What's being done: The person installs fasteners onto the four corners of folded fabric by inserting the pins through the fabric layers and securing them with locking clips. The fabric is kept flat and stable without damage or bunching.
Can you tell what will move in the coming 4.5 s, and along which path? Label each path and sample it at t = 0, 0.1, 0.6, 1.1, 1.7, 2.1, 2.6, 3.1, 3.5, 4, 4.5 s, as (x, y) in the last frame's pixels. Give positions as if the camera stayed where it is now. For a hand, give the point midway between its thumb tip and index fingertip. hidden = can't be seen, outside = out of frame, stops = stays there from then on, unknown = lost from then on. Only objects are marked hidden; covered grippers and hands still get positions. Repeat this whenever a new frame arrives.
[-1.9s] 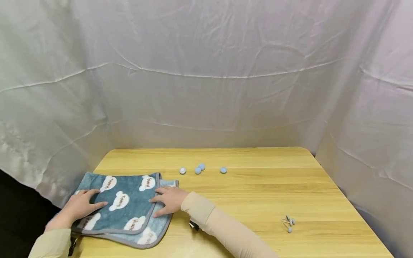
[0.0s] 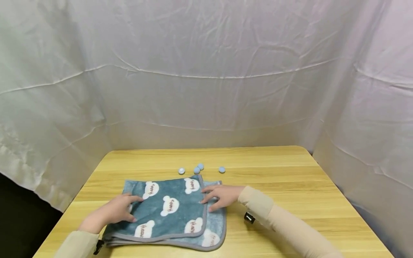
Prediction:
folded blue bear-print fabric: (169, 213) (173, 212) (189, 212) (204, 211) stops
blue-headed fastener pin: hidden hidden hidden hidden hidden (285, 216) (285, 216) (285, 216) (285, 215) (283, 214) (275, 201)
left hand: (142, 211) (144, 212) (157, 213) (171, 211) (181, 205) (196, 190) (223, 206) (233, 227) (233, 233) (234, 219) (227, 202)
right hand: (206, 207) (209, 206) (224, 205) (236, 203) (243, 195) (261, 188) (283, 208) (285, 215) (285, 215) (283, 214) (274, 202)

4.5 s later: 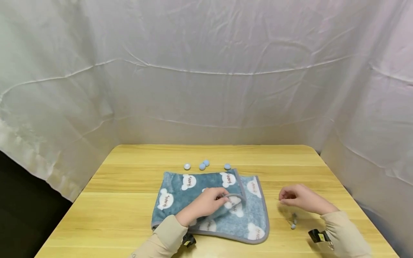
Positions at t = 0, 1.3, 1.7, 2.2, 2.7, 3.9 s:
blue-headed fastener pin: (281, 200) (225, 195) (226, 192) hidden hidden hidden
left hand: (232, 199) (222, 183) (222, 183) (223, 184) (223, 183) (229, 163)
right hand: (280, 201) (226, 197) (225, 194) (225, 191) (228, 193) (228, 197)

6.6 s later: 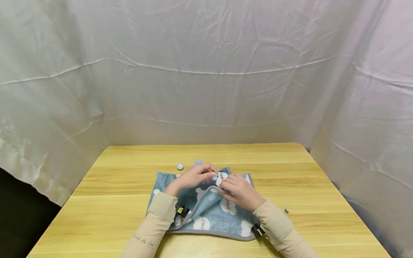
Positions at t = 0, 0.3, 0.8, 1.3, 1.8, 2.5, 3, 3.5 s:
round blue locking clip: (215, 176) (216, 178) (216, 179) (216, 181) (216, 183) (217, 185) (217, 185) hidden
left hand: (218, 175) (218, 176) (218, 176) (218, 180) (218, 185) (211, 186) (216, 193) (210, 185)
right hand: (221, 192) (220, 192) (220, 192) (221, 192) (222, 193) (222, 192) (222, 192) (230, 180)

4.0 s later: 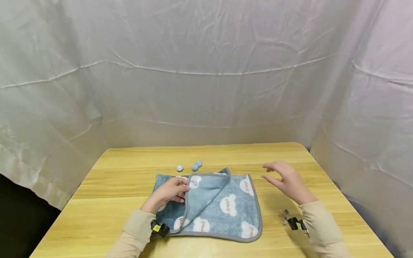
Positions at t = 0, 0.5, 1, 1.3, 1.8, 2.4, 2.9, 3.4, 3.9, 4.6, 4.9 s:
blue-headed fastener pin: hidden (286, 211) (286, 211) (286, 211) (286, 210) (285, 209) (277, 196) (256, 182) (237, 184) (232, 188) (231, 187)
left hand: (190, 188) (190, 183) (217, 193) (232, 216) (237, 238) (240, 224) (234, 202) (223, 180) (222, 176) (226, 179) (228, 181)
right hand: (265, 172) (284, 195) (287, 210) (287, 212) (287, 212) (286, 211) (277, 196) (257, 184) (237, 186) (231, 190) (231, 188)

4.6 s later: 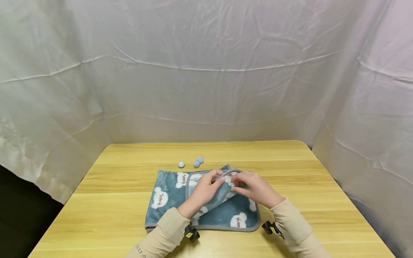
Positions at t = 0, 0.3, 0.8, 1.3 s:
left hand: (227, 177) (229, 178) (233, 188) (224, 184)

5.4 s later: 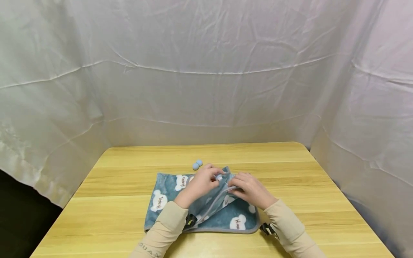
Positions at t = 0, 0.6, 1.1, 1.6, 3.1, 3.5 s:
round blue and white locking clip: (219, 177) (222, 180) (223, 181) (224, 181) (226, 183) (227, 183)
left hand: (223, 177) (226, 180) (227, 181) (225, 181) (226, 191) (226, 189)

